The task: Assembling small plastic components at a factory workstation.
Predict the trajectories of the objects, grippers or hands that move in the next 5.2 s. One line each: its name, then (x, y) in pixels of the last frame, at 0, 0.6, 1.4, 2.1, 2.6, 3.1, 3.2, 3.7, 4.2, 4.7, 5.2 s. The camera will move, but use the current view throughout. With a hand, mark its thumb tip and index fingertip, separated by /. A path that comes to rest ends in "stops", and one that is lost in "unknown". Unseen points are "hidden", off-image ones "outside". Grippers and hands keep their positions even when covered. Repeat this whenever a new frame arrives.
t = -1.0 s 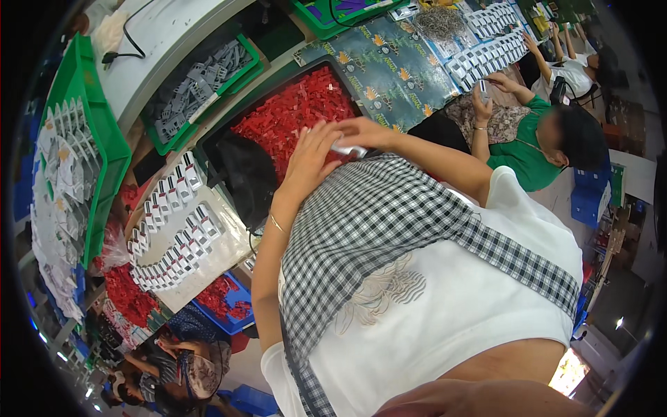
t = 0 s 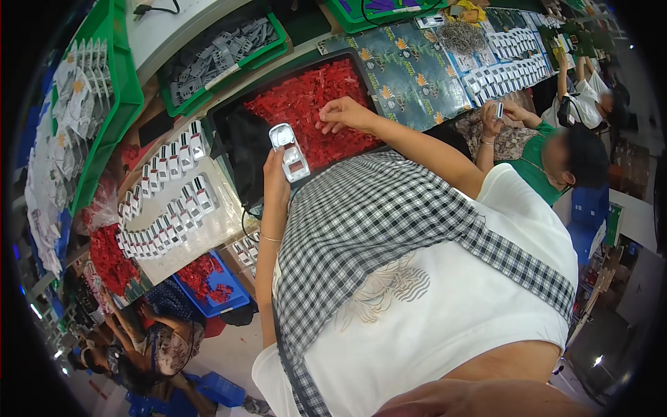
white toy car body: (289, 152) (304, 142) (304, 144) (303, 146) (301, 151) (291, 161) (289, 168) (267, 255) (228, 251) (231, 260) (231, 260)
small red plastic piece: (319, 121) (304, 138) (300, 139) (300, 142) hidden hidden hidden (265, 253) hidden hidden hidden
left hand: (282, 149)/(289, 144) (288, 136)/(303, 131) (291, 139)/(304, 137) (292, 139)/(304, 138) (297, 143)/(300, 141) (290, 154)/(290, 151) (285, 162)/(286, 157) (261, 255)/(258, 251) (238, 253)/(226, 258) (282, 230)/(282, 228) (255, 239)/(253, 236)
right hand: (323, 117)/(320, 119) (314, 146)/(307, 136) (309, 142)/(308, 136) (306, 144)/(304, 137) (301, 142)/(295, 124) (291, 153)/(285, 137) (284, 160)/(278, 145) (304, 174)/(297, 168) (314, 166)/(311, 161) (333, 153)/(329, 150) (408, 116)/(428, 105)

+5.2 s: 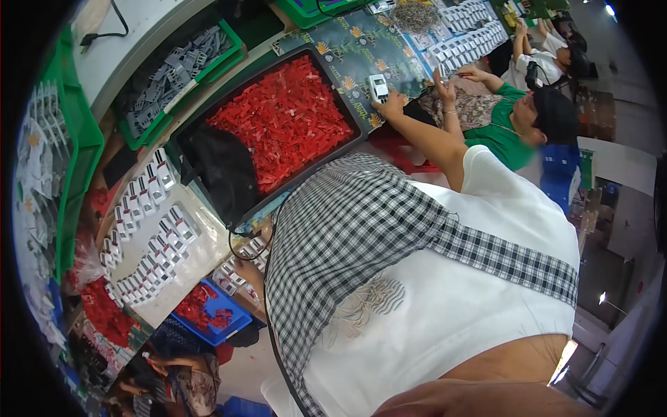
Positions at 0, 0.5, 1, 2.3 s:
white toy car body: (378, 89) (311, 140) (270, 173) (281, 152)
left hand: (243, 255)/(240, 252) (307, 158)/(314, 132) (261, 164)/(260, 159) (269, 145)/(274, 140)
right hand: (372, 103)/(390, 89) (318, 148)/(311, 148) (297, 112)/(296, 102) (288, 146)/(285, 141)

